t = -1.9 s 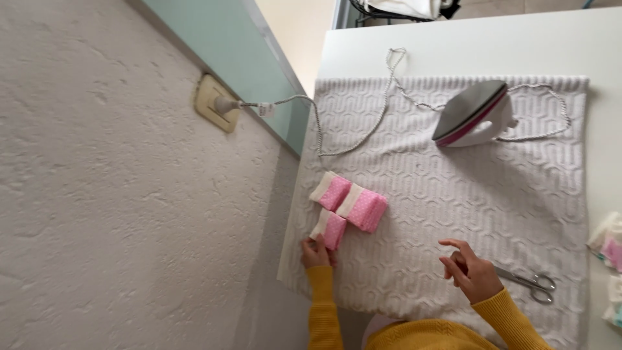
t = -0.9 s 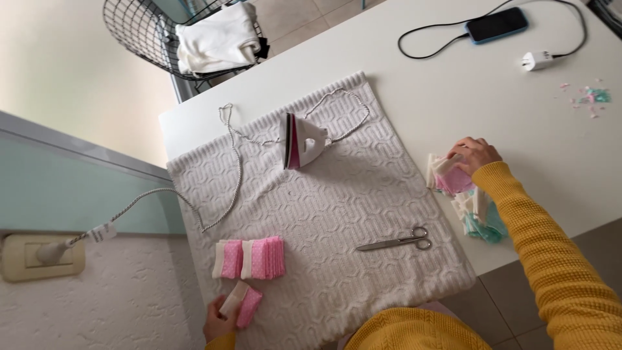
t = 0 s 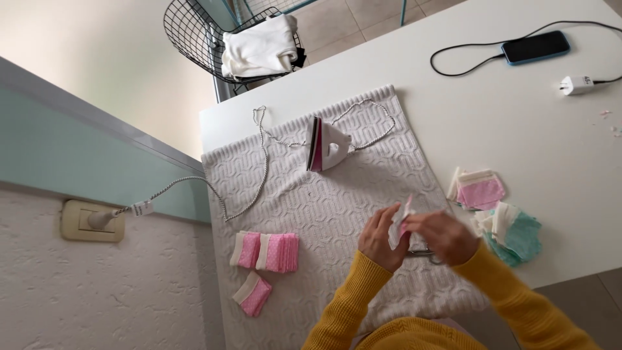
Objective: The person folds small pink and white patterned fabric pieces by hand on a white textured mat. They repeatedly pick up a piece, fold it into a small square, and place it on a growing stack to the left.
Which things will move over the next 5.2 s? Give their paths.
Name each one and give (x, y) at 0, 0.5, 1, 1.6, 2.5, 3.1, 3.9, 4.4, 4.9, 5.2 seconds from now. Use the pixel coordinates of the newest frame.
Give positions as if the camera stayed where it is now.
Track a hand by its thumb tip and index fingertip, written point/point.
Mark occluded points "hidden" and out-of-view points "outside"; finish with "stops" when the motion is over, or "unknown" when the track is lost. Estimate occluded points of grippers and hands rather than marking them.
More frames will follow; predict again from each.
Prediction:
pink dotted fabric piece with white band: (401, 223) (368, 230) (356, 244) (382, 244) (375, 249) (372, 251) (361, 263) stops
left hand: (408, 230)/(397, 204) (367, 237)/(356, 226) (349, 233)/(336, 237) (379, 264)/(375, 258) (347, 246)/(362, 250) (347, 246)/(354, 259) (337, 241)/(343, 239) (357, 261)/(355, 254) (353, 260)/(343, 256) (344, 263)/(332, 261)
right hand: (415, 230)/(409, 227) (372, 240)/(381, 215) (362, 269)/(358, 256) (373, 231)/(380, 217) (392, 237)/(393, 252) (391, 236)/(382, 247) (376, 259)/(366, 265) (366, 255)/(367, 249) (372, 255)/(379, 251) (373, 252)/(377, 245)

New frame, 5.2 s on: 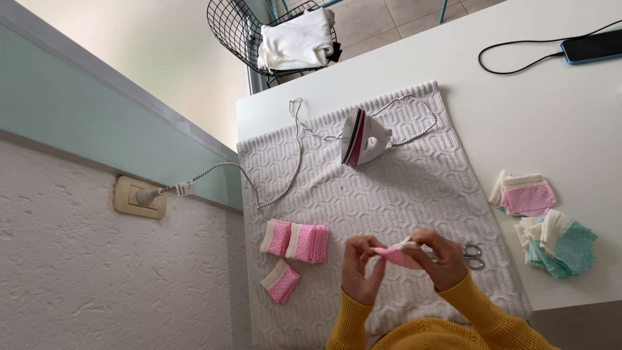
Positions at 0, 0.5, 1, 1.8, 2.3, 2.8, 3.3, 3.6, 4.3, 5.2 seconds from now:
pink dotted fabric piece with white band: (399, 254) (407, 268) (369, 258) (282, 282) stops
pink dotted fabric piece with white band: (527, 195) (527, 195) (527, 195) (527, 195) (527, 195) (518, 194) (526, 197) (454, 218) (415, 219) (390, 244)
left hand: (383, 254)/(371, 252) (398, 256)/(385, 247) (344, 253)/(350, 255) (266, 279)/(265, 286) (290, 306)/(277, 296) (303, 304)/(304, 294) (389, 240)/(394, 233) (448, 218)/(447, 212) (414, 242)/(411, 240) (386, 239)/(374, 249)
right hand: (410, 248)/(415, 241) (404, 256)/(403, 249) (382, 253)/(382, 241) (292, 268)/(291, 263) (313, 291)/(298, 274) (509, 190)/(517, 190) (535, 180)/(533, 180) (464, 215)/(461, 210) (425, 228)/(442, 219) (393, 265)/(396, 260)

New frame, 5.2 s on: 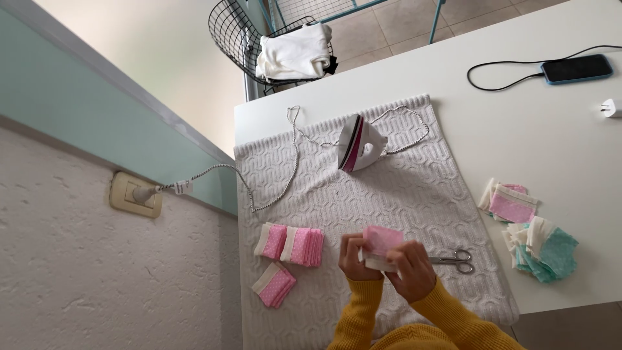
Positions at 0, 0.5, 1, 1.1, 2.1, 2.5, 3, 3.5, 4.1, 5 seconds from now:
pink dotted fabric piece with white band: (382, 248) (392, 249) (394, 249) (394, 249) (400, 257) (401, 263) (388, 255) (389, 258) (377, 257) (329, 269)
left hand: (380, 239)/(368, 249) (386, 241)/(375, 236) (375, 244)/(390, 243) (373, 243)/(388, 245) (371, 244)/(388, 253) (380, 245)/(394, 248) (380, 254)/(380, 246) (384, 260)/(378, 250) (369, 259)/(360, 244) (311, 271)/(315, 277)
right hand: (385, 265)/(389, 259) (397, 252)/(402, 249) (404, 251)/(399, 246) (409, 251)/(400, 247) (417, 244)/(408, 262) (411, 245)/(396, 260) (402, 269)/(401, 262) (395, 269)/(399, 255) (395, 267)/(400, 259) (377, 248)/(378, 257)

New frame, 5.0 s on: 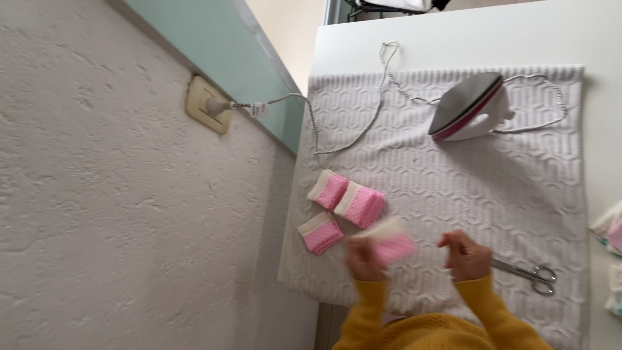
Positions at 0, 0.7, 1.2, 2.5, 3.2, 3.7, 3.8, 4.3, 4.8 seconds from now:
pink dotted fabric piece with white band: (388, 242) (328, 223) (324, 234) stops
pink dotted fabric piece with white band: (613, 233) (613, 233) outside (484, 230) (457, 255) (477, 261) (492, 262) (468, 259) (478, 256)
left hand: (364, 235)/(365, 242) (331, 223)/(315, 206) (314, 235)/(298, 227) (482, 249)/(478, 243) (454, 243)/(441, 254) (466, 256)/(467, 252) (478, 275)/(480, 271) (449, 241)/(472, 252) (452, 241)/(471, 255)
right hand: (445, 236)/(441, 244) (516, 246)/(517, 245) outside (488, 248)/(501, 244) (471, 261)/(480, 262) (484, 253)/(505, 246) (497, 249)/(520, 239) (496, 268)/(474, 256) (505, 252)/(500, 267)

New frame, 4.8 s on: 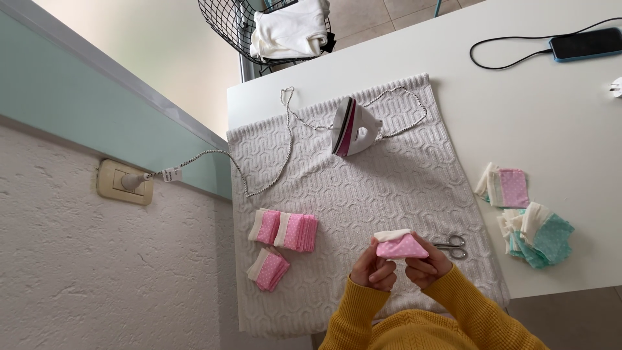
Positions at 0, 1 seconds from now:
pink dotted fabric piece with white band: (399, 245) (393, 266)
left hand: (371, 239)/(385, 246) (384, 253)/(385, 254)
right hand: (418, 234)/(416, 249) (400, 267)/(402, 272)

